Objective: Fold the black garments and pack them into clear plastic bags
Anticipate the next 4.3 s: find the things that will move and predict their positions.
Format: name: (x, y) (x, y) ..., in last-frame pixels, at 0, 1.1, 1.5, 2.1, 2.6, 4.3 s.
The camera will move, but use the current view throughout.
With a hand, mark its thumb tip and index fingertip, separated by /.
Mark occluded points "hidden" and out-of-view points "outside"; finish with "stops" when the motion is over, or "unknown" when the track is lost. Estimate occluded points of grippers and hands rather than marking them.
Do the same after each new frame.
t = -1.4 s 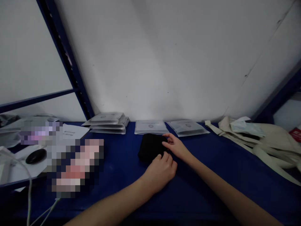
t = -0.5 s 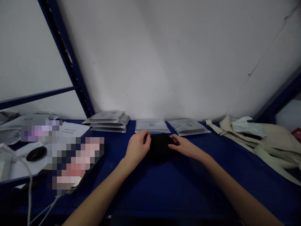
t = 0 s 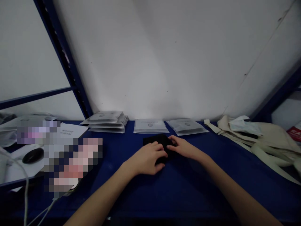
black garment: (157, 146) (157, 149) (162, 153) (150, 138) (152, 137) (156, 137)
frosted clear plastic bag: (150, 126) (150, 126) (150, 126) (152, 119) (150, 123) (151, 123)
left hand: (163, 162)/(166, 158) (152, 149)/(146, 137) (143, 138)/(144, 134) (141, 141)/(144, 127) (140, 141)/(145, 128) (144, 144)/(148, 133)
right hand: (167, 147)/(167, 142) (154, 147)/(151, 137) (156, 148)/(154, 144) (152, 134)/(147, 129) (148, 131)/(146, 127) (160, 126)/(156, 129)

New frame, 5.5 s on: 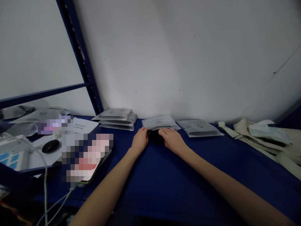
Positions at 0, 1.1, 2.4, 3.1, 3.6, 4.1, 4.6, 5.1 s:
black garment: (158, 135) hidden hidden (163, 131) (166, 130) hidden hidden hidden
left hand: (147, 133)/(149, 133) (148, 133)/(149, 133) (145, 132)/(145, 129) (147, 132)/(146, 136) (152, 135)/(150, 137) (147, 130)/(143, 133) (143, 130)/(138, 133) (144, 131)/(140, 133)
right hand: (166, 137)/(158, 135) (155, 126)/(152, 123) (156, 136)/(155, 130) (147, 139)/(145, 143) (150, 133)/(153, 137) (159, 128)/(161, 131) (175, 123)/(178, 125) (175, 122)/(175, 126)

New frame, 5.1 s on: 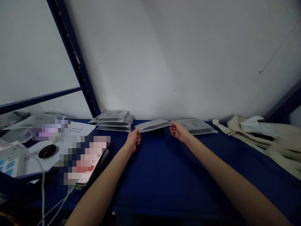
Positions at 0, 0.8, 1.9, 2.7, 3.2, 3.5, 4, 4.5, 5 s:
frosted clear plastic bag: (153, 125) (194, 118) (199, 120) stops
frosted clear plastic bag: (111, 115) (111, 115) (111, 115) (125, 116) (142, 122) (143, 122) (155, 123) stops
left hand: (141, 132)/(137, 134) (141, 132)/(139, 134) (123, 122)/(122, 125) (138, 128)/(139, 121) (154, 132)/(155, 133) (151, 133)/(150, 131) (134, 128)/(132, 126) (142, 130)/(140, 131) (143, 131)/(143, 132)
right hand: (170, 122)/(170, 126) (207, 119)/(206, 120) (181, 121)/(186, 122) (162, 126)/(163, 129) (153, 132)/(157, 137) (152, 133)/(156, 136) (172, 124)/(178, 126) (166, 127)/(166, 132) (152, 139)/(150, 135)

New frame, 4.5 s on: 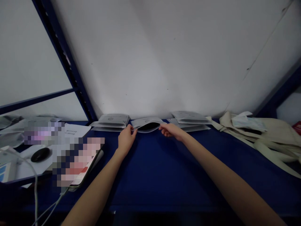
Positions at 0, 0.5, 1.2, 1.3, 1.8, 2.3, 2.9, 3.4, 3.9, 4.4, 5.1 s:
frosted clear plastic bag: (148, 124) (148, 123) (142, 125) (140, 123) (152, 124) stops
black garment: (149, 127) (145, 128) (151, 128) (152, 130) (154, 163) (156, 150) (155, 154) (149, 161) (147, 161) (151, 148) (174, 184)
left hand: (136, 130)/(134, 130) (138, 130)/(138, 131) (137, 128)/(138, 130) (137, 129)/(138, 131) (140, 132)/(137, 125) (153, 135)/(152, 126) (141, 132)/(142, 130) (162, 152)/(161, 142) (150, 142)/(152, 144) (135, 128)/(136, 128) (116, 191)/(124, 193)
right hand: (160, 125)/(160, 131) (147, 138)/(145, 134) (155, 129)/(151, 120) (155, 130)/(150, 121) (157, 150)/(154, 152) (156, 128)/(149, 125) (166, 147)/(170, 149) (156, 149)/(158, 151) (150, 156)/(161, 153) (162, 142)/(163, 141) (213, 158)/(205, 160)

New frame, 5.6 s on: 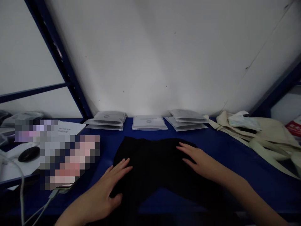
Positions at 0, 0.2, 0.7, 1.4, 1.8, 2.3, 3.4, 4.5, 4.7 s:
black garment: (158, 168) (153, 162) (147, 160) (152, 177) (150, 167) (152, 167) (155, 170) (159, 177) (155, 170)
left hand: (116, 197)/(132, 168) (107, 191)/(125, 163) (119, 154)/(116, 154) (117, 154)/(115, 153) (118, 149)/(118, 151) (116, 147)/(115, 146) (110, 218)/(112, 195) (99, 204)/(102, 198) (111, 160)/(109, 157)
right hand: (183, 159)/(176, 148) (178, 147)/(170, 140) (156, 153)/(157, 152) (190, 186)/(179, 171) (187, 160)/(181, 153) (187, 167)/(183, 155) (189, 203)/(179, 187) (205, 199)/(200, 197) (199, 168)/(196, 167)

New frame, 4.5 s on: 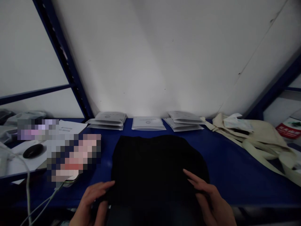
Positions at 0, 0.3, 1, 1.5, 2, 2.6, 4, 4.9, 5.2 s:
black garment: (156, 171) (152, 164) (153, 150) (153, 148) (155, 146) (154, 147) (158, 143) (142, 145) (142, 145)
left hand: (102, 194)/(105, 189) (112, 155)/(111, 153) (124, 138)/(124, 140) (122, 136)/(121, 137) (122, 135)/(120, 136) (123, 135)/(118, 135) (127, 136)/(123, 137) (129, 140)/(122, 143) (127, 147)/(123, 150)
right hand: (197, 191)/(193, 188) (192, 163)/(190, 162) (174, 140)/(175, 142) (203, 159)/(186, 155) (191, 148)/(191, 149) (192, 146)/(192, 148) (193, 124)/(187, 126) (145, 152)/(139, 145) (147, 153)/(142, 149)

